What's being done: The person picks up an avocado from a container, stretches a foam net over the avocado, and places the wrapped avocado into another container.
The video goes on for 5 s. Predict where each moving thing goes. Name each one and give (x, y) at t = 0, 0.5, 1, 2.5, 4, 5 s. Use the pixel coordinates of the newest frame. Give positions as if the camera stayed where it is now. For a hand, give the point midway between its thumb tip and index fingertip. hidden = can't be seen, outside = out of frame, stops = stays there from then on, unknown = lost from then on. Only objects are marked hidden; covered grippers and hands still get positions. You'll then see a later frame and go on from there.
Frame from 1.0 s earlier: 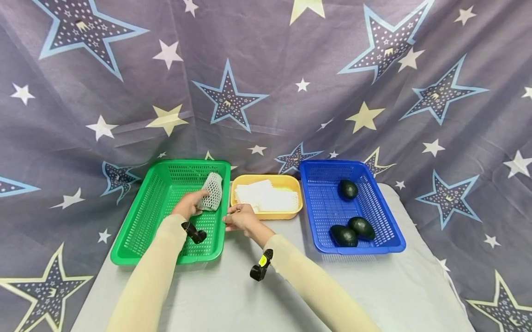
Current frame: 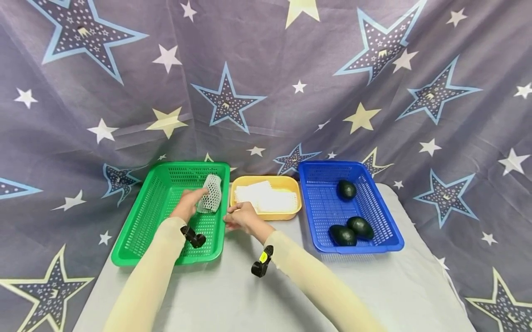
left hand: (196, 192) (233, 181) (293, 222) (306, 222) stops
right hand: (219, 214) (257, 177) (315, 154) (336, 182) (331, 187) (332, 186)

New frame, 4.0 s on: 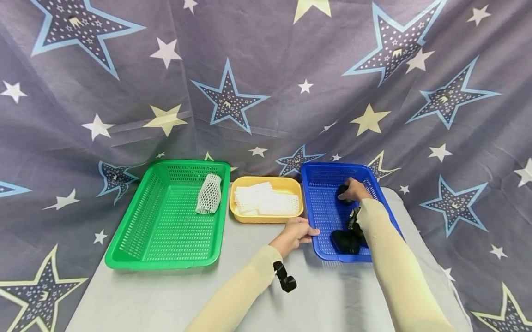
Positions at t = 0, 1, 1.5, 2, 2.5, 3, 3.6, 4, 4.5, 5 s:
dark green avocado: (345, 194) (344, 193) (347, 183) (343, 177) (330, 181) (314, 193) (294, 210) (287, 218) (280, 213) (278, 218)
left hand: (310, 228) (311, 229) (310, 228) (311, 228) (310, 227) (303, 224) (274, 196) (270, 205) (262, 205) (260, 210)
right hand: (335, 190) (336, 190) (339, 181) (335, 174) (322, 180) (308, 192) (288, 208) (279, 215) (279, 211) (277, 215)

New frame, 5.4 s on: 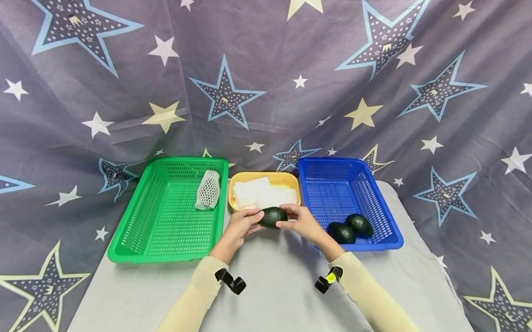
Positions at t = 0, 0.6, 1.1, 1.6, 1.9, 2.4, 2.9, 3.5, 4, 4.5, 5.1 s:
dark green avocado: (273, 218) (271, 227) (269, 231) (267, 232) stops
left hand: (257, 212) (256, 222) (255, 225) (253, 226) stops
right hand: (271, 214) (269, 223) stops

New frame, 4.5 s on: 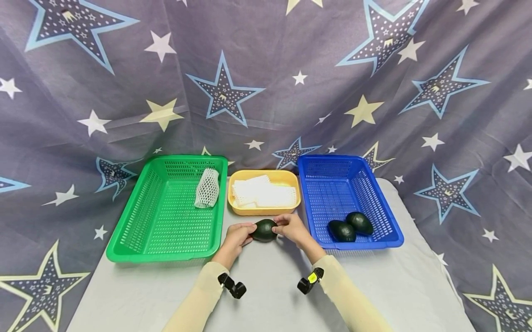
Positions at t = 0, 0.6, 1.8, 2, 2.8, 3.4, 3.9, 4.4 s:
white foam net sleeve: (276, 196) (276, 196) (275, 196) (275, 196) (276, 196) (276, 194) (273, 210) (271, 214)
left hand: (249, 225) (249, 225) (248, 225) (249, 225) (249, 224) (250, 224) (244, 219) (245, 204)
right hand: (267, 225) (267, 223) (279, 187) (280, 189) (276, 187) (280, 187) (279, 202) (275, 207)

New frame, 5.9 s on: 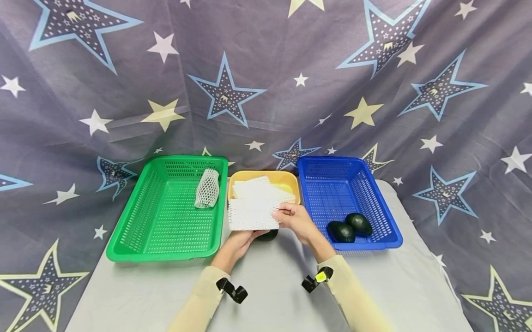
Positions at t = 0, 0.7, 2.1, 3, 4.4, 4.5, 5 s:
white foam net sleeve: (254, 215) (271, 218) (260, 217) (255, 219) (247, 224) (247, 224) (259, 221)
left hand: (256, 212) (258, 213) (253, 216) (243, 219) (237, 230) (237, 229) (245, 225)
right hand: (266, 213) (263, 213) (262, 213) (260, 210) (255, 214) (256, 215) (268, 215)

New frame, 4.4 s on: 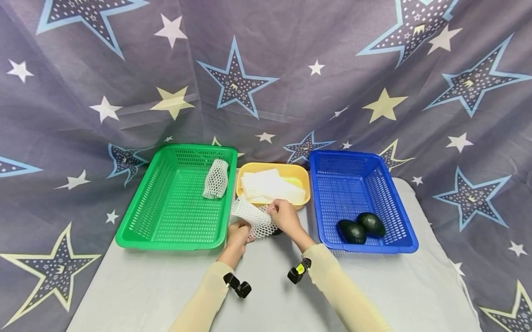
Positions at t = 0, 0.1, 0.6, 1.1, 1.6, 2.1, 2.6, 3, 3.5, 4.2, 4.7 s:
white foam net sleeve: (254, 219) (254, 218) (266, 215) (276, 217) (276, 218) (275, 216) (273, 216) (274, 218) stops
left hand: (244, 223) (244, 222) (252, 219) (260, 217) (264, 219) (262, 216) (257, 213) (257, 214) (256, 217) stops
right hand: (263, 209) (264, 210) (275, 210) (285, 213) (288, 214) (284, 212) (279, 216) (281, 218) stops

